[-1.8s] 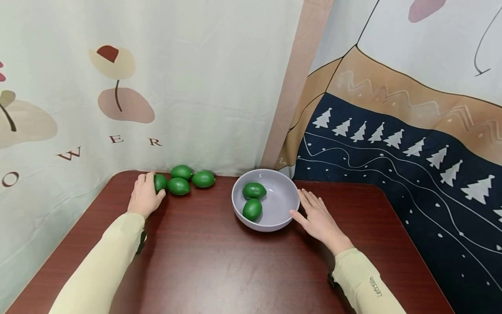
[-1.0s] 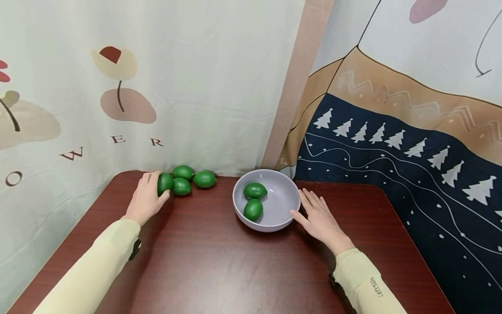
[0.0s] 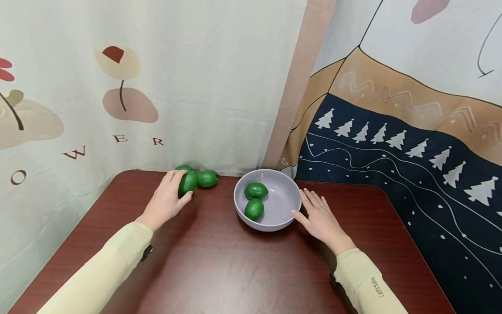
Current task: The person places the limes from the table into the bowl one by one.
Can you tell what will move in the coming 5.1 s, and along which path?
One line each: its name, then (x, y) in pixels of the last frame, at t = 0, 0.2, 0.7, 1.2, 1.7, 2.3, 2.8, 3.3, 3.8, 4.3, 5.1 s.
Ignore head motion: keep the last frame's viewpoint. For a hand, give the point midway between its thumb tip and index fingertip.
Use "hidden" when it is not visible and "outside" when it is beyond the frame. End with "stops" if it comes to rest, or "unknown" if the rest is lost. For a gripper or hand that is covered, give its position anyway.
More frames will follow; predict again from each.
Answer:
green lime: (187, 181) (193, 183) (203, 184) (214, 186) (227, 188) (241, 190) (246, 192) (250, 195) (252, 199) (251, 202) (251, 203)
left hand: (181, 182) (187, 183) (198, 184) (209, 186) (222, 189) (236, 191) (241, 192) (246, 195) (247, 199) (244, 202) (245, 203)

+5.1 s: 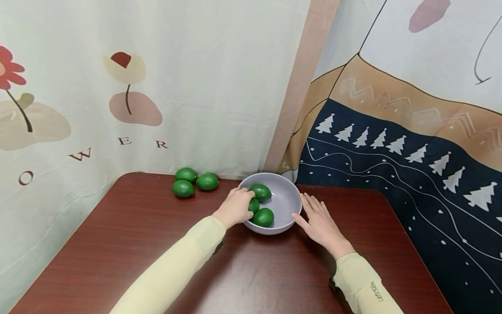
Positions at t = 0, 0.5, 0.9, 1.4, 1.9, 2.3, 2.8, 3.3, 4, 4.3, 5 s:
left hand: (246, 206) (245, 205) (242, 203) (238, 201) (229, 200) (215, 199) (198, 199) (180, 195) (175, 190) stops

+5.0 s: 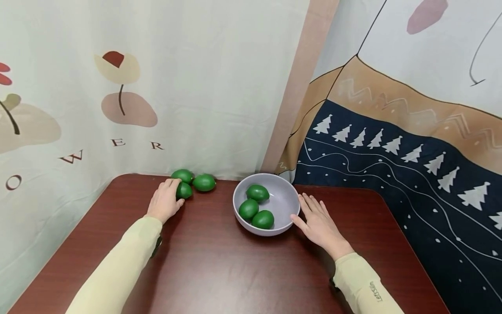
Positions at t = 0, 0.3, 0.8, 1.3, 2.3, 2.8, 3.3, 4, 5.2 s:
green lime: (182, 190) (182, 190) (182, 191) (185, 191) (196, 193) (205, 191) (214, 190) (227, 187) (255, 188)
left hand: (174, 190) (173, 190) (174, 191) (177, 192) (190, 194) (199, 192) (208, 192) (222, 189) (250, 189)

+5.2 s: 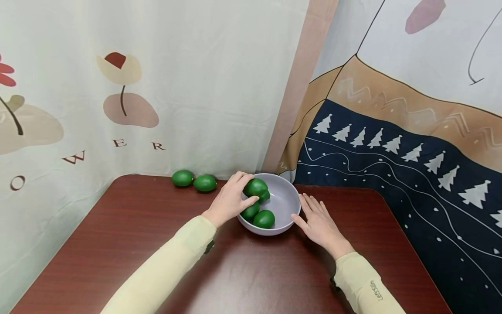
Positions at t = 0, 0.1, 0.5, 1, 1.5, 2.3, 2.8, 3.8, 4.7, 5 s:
green lime: (255, 188) (257, 187) (263, 190) (268, 193) (270, 196) (275, 199) (275, 201) (276, 204) stops
left hand: (250, 189) (252, 189) (258, 192) (262, 196) (265, 198) (270, 200) (269, 202) (268, 201) (263, 200) (260, 199)

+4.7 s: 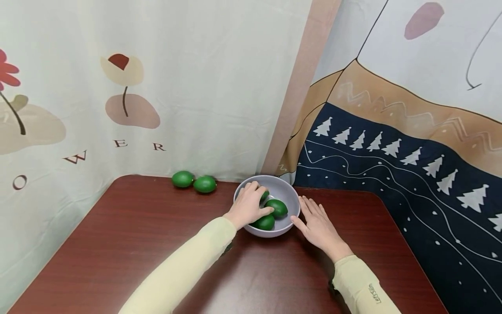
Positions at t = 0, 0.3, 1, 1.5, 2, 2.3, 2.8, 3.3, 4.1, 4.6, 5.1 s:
left hand: (263, 202) (260, 200) (253, 201) (243, 197) (233, 193) (226, 190) (215, 186) (208, 185) (200, 185) stops

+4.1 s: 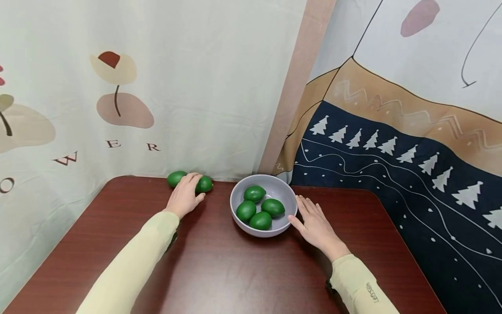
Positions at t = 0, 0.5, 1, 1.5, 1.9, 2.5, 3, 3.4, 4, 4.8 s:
green lime: (202, 184) (202, 184) (202, 184) (203, 184) (203, 184) (203, 186) (206, 185) (210, 184) (217, 182) (232, 184)
left hand: (196, 185) (194, 184) (195, 185) (195, 185) (195, 185) (195, 186) (199, 186) (202, 185) (209, 183) (226, 185)

